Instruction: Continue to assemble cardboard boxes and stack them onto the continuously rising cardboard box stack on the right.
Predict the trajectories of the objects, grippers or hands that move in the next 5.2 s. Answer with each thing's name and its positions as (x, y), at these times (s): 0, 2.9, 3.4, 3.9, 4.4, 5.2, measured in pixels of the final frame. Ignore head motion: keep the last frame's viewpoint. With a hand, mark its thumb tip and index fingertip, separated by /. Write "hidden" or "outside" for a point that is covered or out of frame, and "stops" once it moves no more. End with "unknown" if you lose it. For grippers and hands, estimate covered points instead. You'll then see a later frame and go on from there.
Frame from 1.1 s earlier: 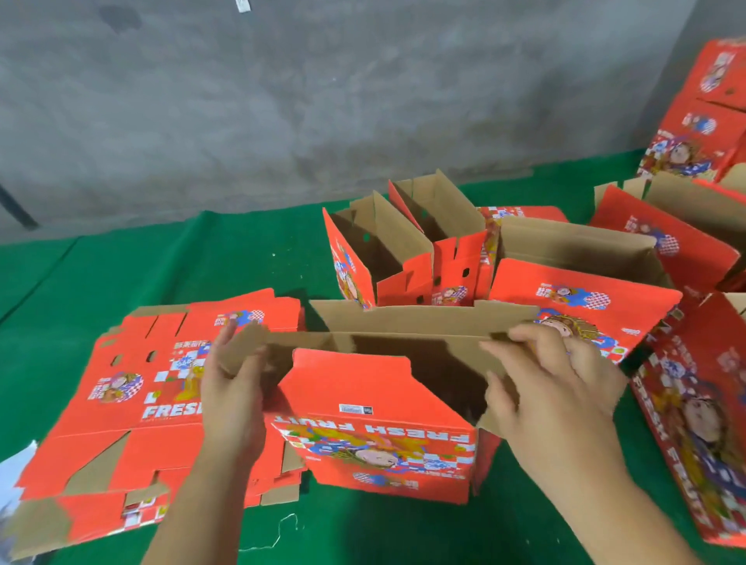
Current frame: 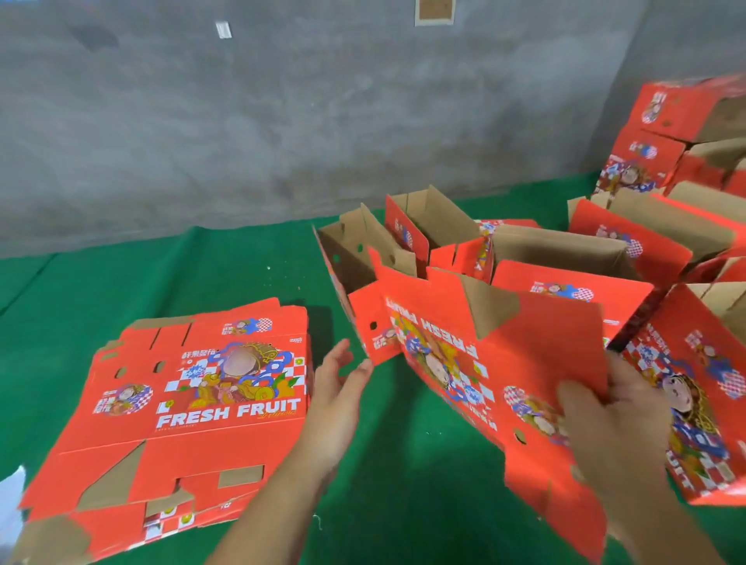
red fresh fruit cardboard box: (495, 379) (433, 407) (423, 404) (428, 397) (429, 391) (432, 400)
left hand: (368, 363)/(356, 336) (342, 365)/(360, 376) (347, 396)/(330, 359) (389, 361)/(380, 316) (384, 334)/(361, 298) (378, 348)/(348, 342)
right hand: (571, 391)/(557, 363) (508, 359)/(510, 310) (445, 362)/(452, 319) (446, 374)/(449, 322) (491, 372)/(474, 359) (472, 330)/(485, 312)

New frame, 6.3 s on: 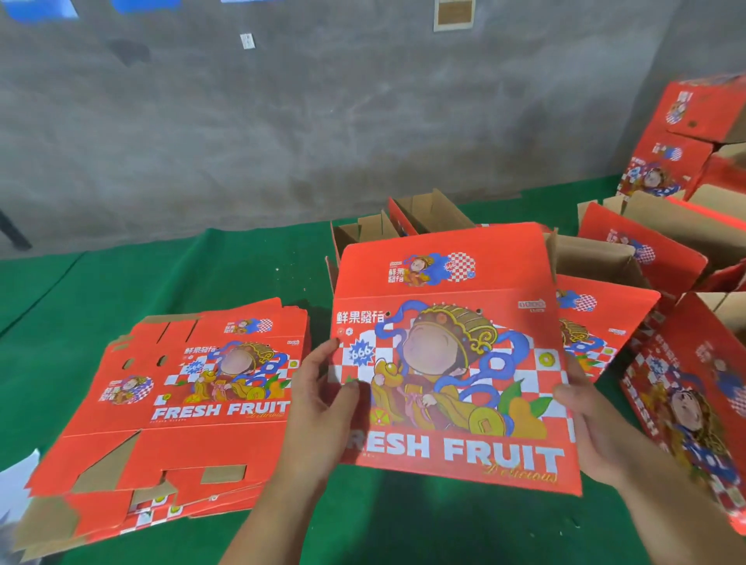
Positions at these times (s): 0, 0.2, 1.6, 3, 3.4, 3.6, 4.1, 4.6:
red fresh fruit cardboard box: (449, 361) (467, 328) (437, 208) stops
red fresh fruit cardboard box: (181, 408) (181, 408) (198, 398) (315, 436) (337, 443) (328, 434) (371, 356) (366, 341)
left hand: (351, 385)/(340, 344) (341, 349)/(337, 323) (287, 475)/(270, 415) (352, 410)/(362, 377) (301, 411)/(218, 326) (267, 424)/(221, 350) (267, 338)/(276, 315) (298, 339)/(288, 313)
right hand: (538, 402)/(522, 342) (583, 377)/(520, 332) (288, 416)/(298, 412) (431, 380)/(438, 390) (450, 353)/(454, 363) (448, 343)/(451, 354) (440, 323)/(456, 292) (385, 389)/(435, 315)

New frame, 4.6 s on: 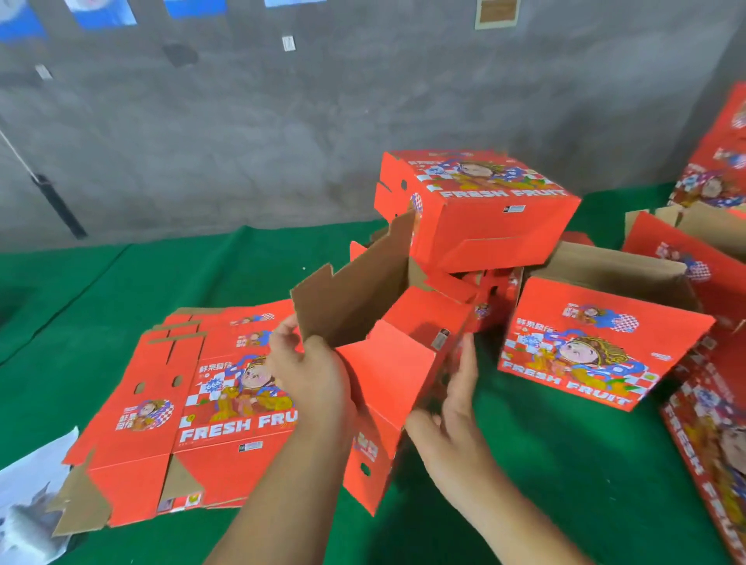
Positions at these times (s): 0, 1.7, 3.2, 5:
red fresh fruit cardboard box: (385, 350) (475, 434) (461, 416) (450, 390)
left hand: (315, 345)/(307, 319) (362, 368)/(380, 351) (365, 426)/(388, 397) (378, 396)/(349, 369)
right hand: (400, 403)/(456, 330) (583, 339)/(572, 338) (497, 396)/(519, 312) (517, 343)/(539, 296)

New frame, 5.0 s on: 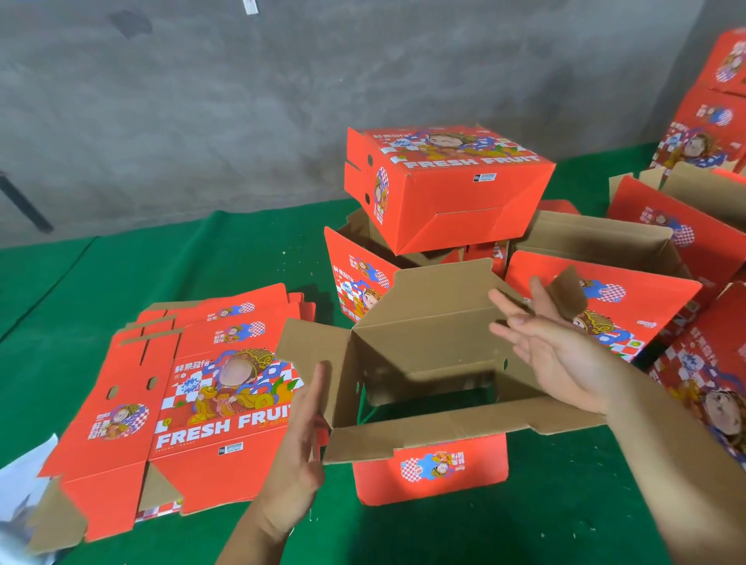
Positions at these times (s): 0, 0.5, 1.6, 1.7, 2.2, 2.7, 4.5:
red fresh fruit cardboard box: (437, 379) (432, 385) (431, 375) (432, 371) (433, 371) (434, 374) (586, 408)
left hand: (358, 397)/(330, 362) (352, 379)/(321, 346) (355, 396)/(364, 355) (367, 401)/(385, 380) (404, 342)/(379, 298) (381, 318)/(373, 293) (456, 375)/(453, 340)
right hand: (505, 324)/(526, 273) (546, 292)/(549, 269) (443, 357)/(463, 289) (441, 348)/(460, 278) (453, 386)/(445, 343) (490, 368)/(489, 336) (718, 442)/(635, 409)

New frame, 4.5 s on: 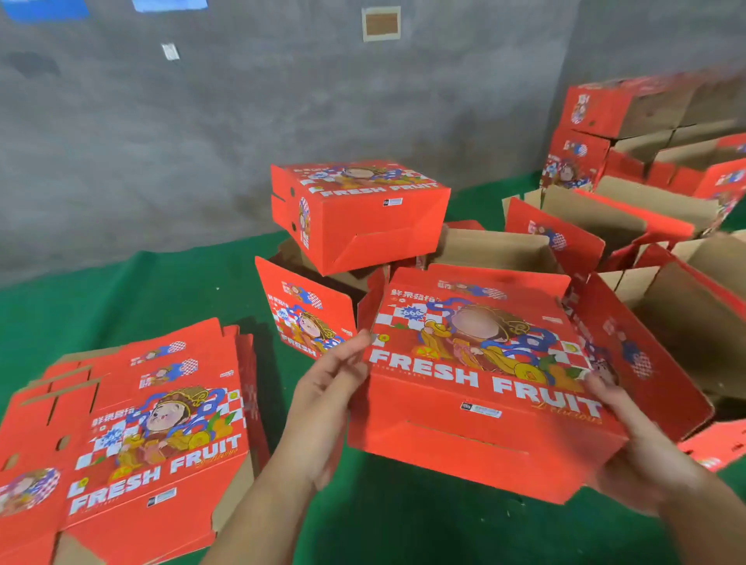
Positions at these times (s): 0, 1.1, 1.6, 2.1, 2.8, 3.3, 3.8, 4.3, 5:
red fresh fruit cardboard box: (480, 379) (505, 223) stops
red fresh fruit cardboard box: (122, 454) (122, 454) (101, 448) (193, 429) (230, 428) (237, 399) (276, 380) (309, 358) (335, 378)
left hand: (375, 369)/(372, 339) (335, 363)/(332, 339) (240, 450)/(221, 435) (263, 471)/(239, 444) (121, 492)/(149, 506) (225, 424)/(205, 410) (230, 381)/(217, 393) (226, 375)/(233, 374) (229, 396)/(245, 382)
right hand: (570, 386)/(523, 378) (336, 394)/(334, 336) (243, 450)/(242, 423) (312, 402)/(314, 405) (316, 382)/(313, 381) (299, 414)/(310, 380) (333, 331)/(329, 336) (331, 272)/(342, 277) (411, 297)/(400, 263)

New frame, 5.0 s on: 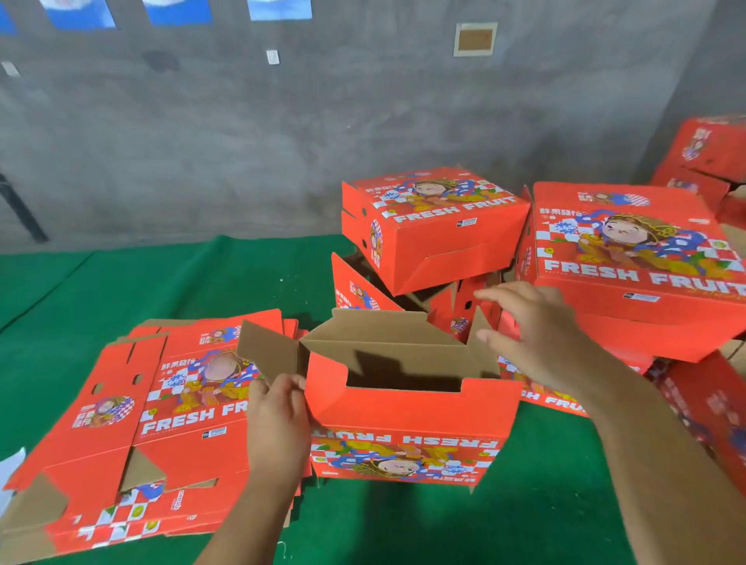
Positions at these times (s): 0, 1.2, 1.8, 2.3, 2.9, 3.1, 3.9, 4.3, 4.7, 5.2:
red fresh fruit cardboard box: (402, 402) (393, 374) (390, 365) (389, 381) (399, 418) (399, 442) (432, 466) (507, 414) (577, 341) (530, 382)
left hand: (289, 392)/(306, 382) (334, 385)/(300, 343) (353, 358)/(344, 313) (337, 339)/(337, 340) (359, 382)/(345, 363) (302, 360)/(295, 353) (357, 482)/(349, 465) (369, 427)/(362, 415) (437, 425)/(404, 336) (394, 438)/(400, 382)
right hand: (486, 329)/(479, 291) (407, 375)/(419, 318) (429, 374)/(502, 323) (459, 363)/(464, 349) (426, 390)/(464, 353) (492, 357)/(495, 364) (495, 456)/(480, 453) (596, 452)/(591, 387) (655, 366)/(642, 330) (577, 455)/(621, 378)

